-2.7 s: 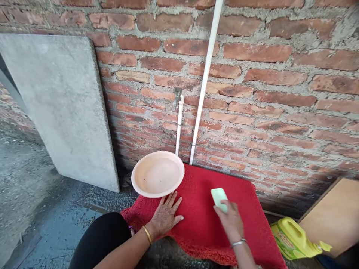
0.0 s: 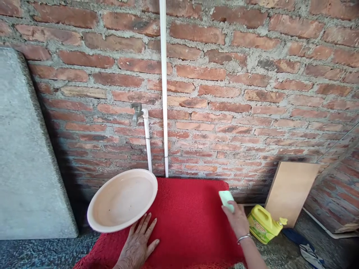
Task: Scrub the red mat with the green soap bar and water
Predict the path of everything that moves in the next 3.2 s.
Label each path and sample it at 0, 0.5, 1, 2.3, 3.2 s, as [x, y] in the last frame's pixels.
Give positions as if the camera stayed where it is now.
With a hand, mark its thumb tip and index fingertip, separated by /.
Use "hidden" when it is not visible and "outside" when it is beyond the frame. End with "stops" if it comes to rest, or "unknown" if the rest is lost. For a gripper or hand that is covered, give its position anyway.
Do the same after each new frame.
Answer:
light green scrub brush: [227, 201] [235, 212] [204, 202] [177, 192] [208, 191]
right hand: [225, 207]/[226, 205] [232, 217]/[234, 215] [202, 199]/[201, 203] [176, 197]/[178, 195] [198, 193]/[201, 192]

